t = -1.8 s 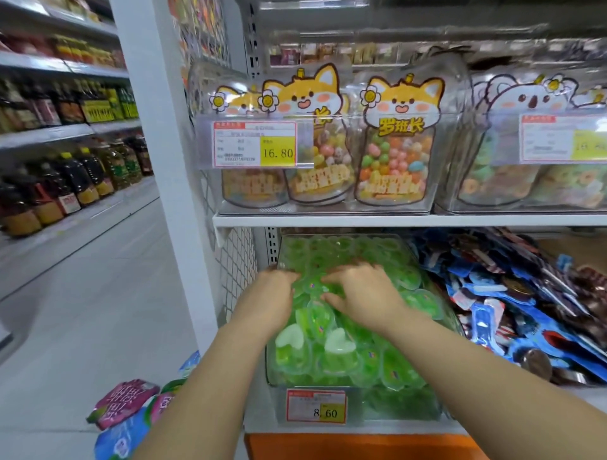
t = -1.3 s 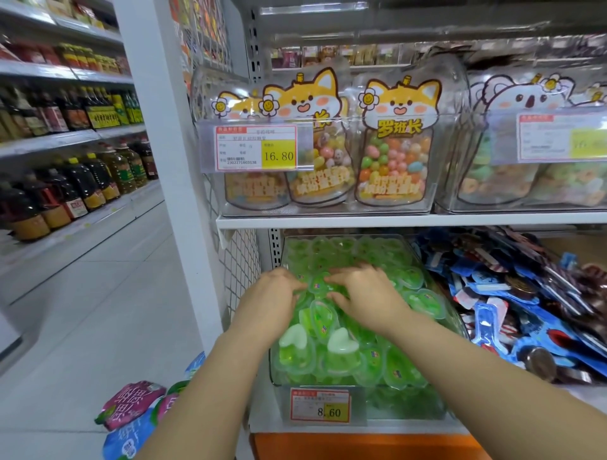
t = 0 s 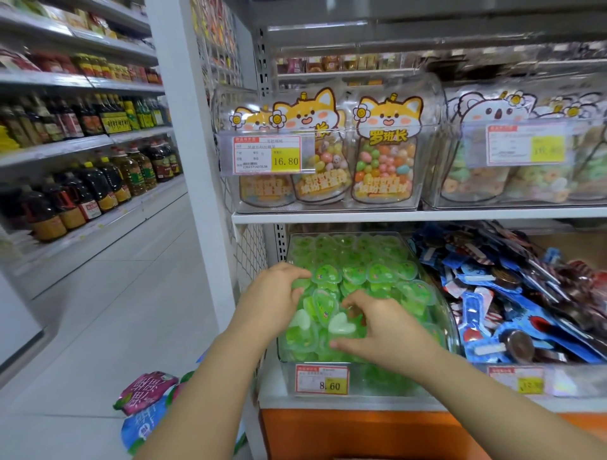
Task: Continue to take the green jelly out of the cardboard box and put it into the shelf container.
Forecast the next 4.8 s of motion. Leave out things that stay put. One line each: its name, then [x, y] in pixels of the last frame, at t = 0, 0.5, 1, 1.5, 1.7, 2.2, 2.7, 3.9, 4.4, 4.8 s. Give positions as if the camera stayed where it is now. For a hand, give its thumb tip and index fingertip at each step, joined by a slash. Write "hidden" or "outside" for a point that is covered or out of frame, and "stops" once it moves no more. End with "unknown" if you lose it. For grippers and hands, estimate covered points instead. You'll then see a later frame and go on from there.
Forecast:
green heart-shaped jelly cup: [342, 332] [402, 290] [403, 282] [387, 296] [386, 301] [385, 301] [385, 301] hidden hidden hidden
green heart-shaped jelly cup: [301, 331] [301, 331] [301, 331] [301, 331] [301, 331] [301, 331] [301, 331] hidden [303, 326] [309, 276]
green heart-shaped jelly cup: [323, 305] [323, 305] [323, 305] [323, 305] [323, 305] [323, 305] [323, 305] [332, 282] [351, 308] [353, 312]
left hand: [300, 283]/[311, 267] [327, 280]/[336, 264] [396, 283]/[394, 267] [374, 300]/[381, 282] [373, 305]/[379, 285] [373, 302]/[378, 285] [377, 298]/[373, 283] [317, 304]/[314, 281] [308, 334]/[313, 307] [307, 264]/[312, 257]
right hand: [326, 340]/[336, 301] [388, 278]/[389, 269] [420, 272]/[399, 276] [448, 279]/[438, 274] [440, 292]/[430, 283] [424, 310]/[412, 286] [423, 306]/[411, 283] [329, 291]/[316, 253] [370, 296]/[325, 293] [364, 309]/[325, 297]

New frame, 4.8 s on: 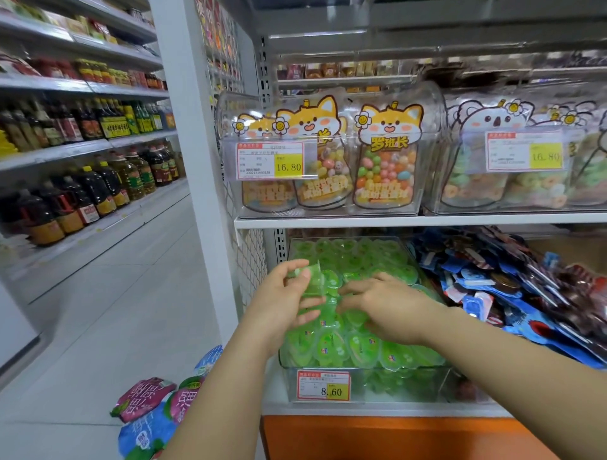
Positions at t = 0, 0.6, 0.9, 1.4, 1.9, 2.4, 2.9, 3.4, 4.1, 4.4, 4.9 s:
green heart-shaped jelly cup: [311, 280] [325, 280] [326, 281] [324, 304] [328, 305] [331, 299] [331, 299] [331, 299] hidden hidden hidden
left hand: [309, 268]/[314, 261] [322, 280]/[326, 267] [321, 289]/[324, 272] [317, 303]/[316, 283] [330, 306]/[315, 285] [327, 300]/[319, 277] [330, 302]/[324, 275] [334, 307]/[328, 278] [324, 306]/[340, 289] [329, 309]/[335, 284] [333, 308]/[337, 284]
right hand: [365, 312]/[327, 301] [335, 295]/[330, 262] [328, 288]/[324, 273] [339, 327]/[334, 315] [347, 318]/[339, 293] [352, 306]/[343, 296] [355, 307]/[343, 291] [345, 313]/[335, 289] [336, 274]/[329, 279] [339, 275]/[336, 284] [341, 274]/[328, 267]

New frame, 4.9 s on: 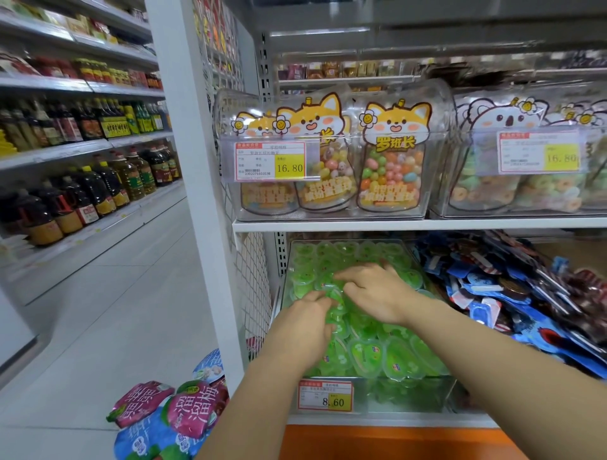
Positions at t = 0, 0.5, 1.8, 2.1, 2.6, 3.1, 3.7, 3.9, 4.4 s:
left hand: [335, 315]/[339, 289] [336, 313]/[346, 285] outside outside outside outside outside outside outside/[422, 431]
right hand: [343, 279]/[329, 271] [418, 331]/[405, 308] outside outside outside outside outside outside outside

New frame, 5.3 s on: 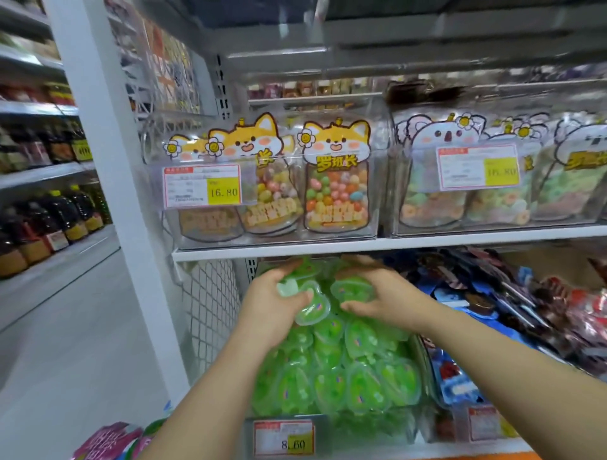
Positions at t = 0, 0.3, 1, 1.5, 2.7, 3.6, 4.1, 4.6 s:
handful of green jelly cups: [303, 294] [299, 289] [299, 283] [330, 286] [303, 300] [297, 297] stops
small bunch of green jelly cups: [353, 290] [343, 294] [337, 296] [364, 313] [368, 305] [383, 314] stops
left hand: [314, 291]/[301, 261] [307, 285]/[296, 257] [307, 288]/[298, 254] [340, 305]/[343, 259] [319, 295]/[303, 265] [313, 294]/[297, 266] [310, 294]/[295, 266] [313, 298]/[294, 269]
right hand: [338, 304]/[329, 275] [331, 310]/[324, 279] [330, 311]/[330, 259] [339, 318]/[344, 257] [360, 302]/[352, 274] [371, 307]/[364, 283] [355, 302]/[353, 269] [347, 307]/[362, 265]

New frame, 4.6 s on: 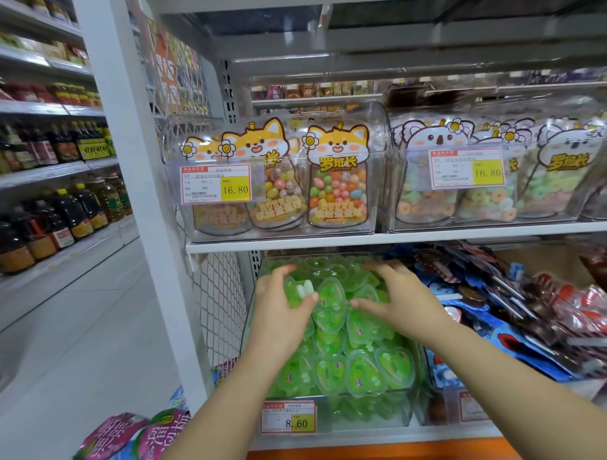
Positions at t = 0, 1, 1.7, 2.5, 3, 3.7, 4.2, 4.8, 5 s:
handful of green jelly cups: [300, 292] [254, 310] [246, 296] [270, 323] [269, 329] [269, 326] hidden hidden hidden
small bunch of green jelly cups: [377, 305] [369, 304] [369, 304] [369, 304] [369, 304] [369, 304] [369, 308] [376, 304] [412, 327]
left hand: [315, 291]/[297, 263] [264, 310]/[247, 278] [237, 290]/[238, 274] [254, 304]/[264, 299] [267, 316]/[272, 301] [271, 314]/[270, 300] [285, 319]/[290, 305] [328, 334]/[336, 311] [348, 367]/[357, 347]
right hand: [347, 299]/[361, 261] [259, 325]/[252, 282] [253, 307]/[252, 290] [314, 333]/[290, 306] [311, 334]/[290, 305] [298, 336]/[285, 304] [359, 306]/[367, 279] [379, 289]/[382, 287] [420, 306]/[425, 310]

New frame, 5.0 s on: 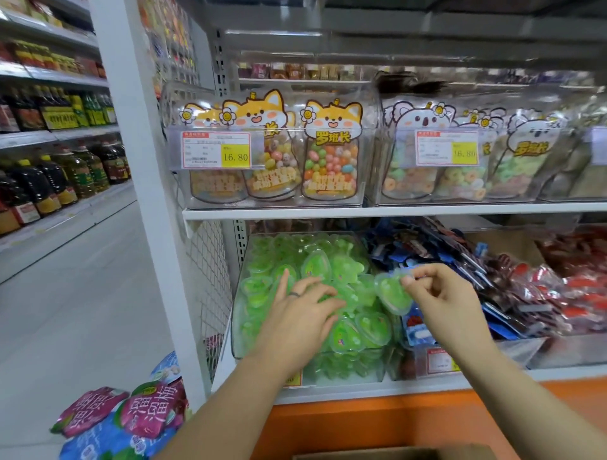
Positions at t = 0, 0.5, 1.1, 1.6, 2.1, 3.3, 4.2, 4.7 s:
small bunch of green jelly cups: [394, 293] [378, 324] stops
green heart-shaped jelly cup: [347, 269] [347, 269] [347, 269] [347, 269] [359, 260] [347, 324] [350, 317] [350, 317]
left hand: [334, 330]/[343, 313] [355, 309]/[356, 291] [353, 303]/[350, 292] [354, 298]/[351, 285] [348, 299]/[346, 288] [344, 295]/[341, 294] [346, 297]/[349, 290] [345, 304]/[353, 288]
right hand: [401, 275]/[406, 278] [386, 304]/[391, 305] [386, 332]/[378, 317] [359, 280]/[367, 261] [360, 251]/[367, 251] [359, 330]/[354, 330] [365, 377]/[355, 349] [359, 385]/[353, 356]

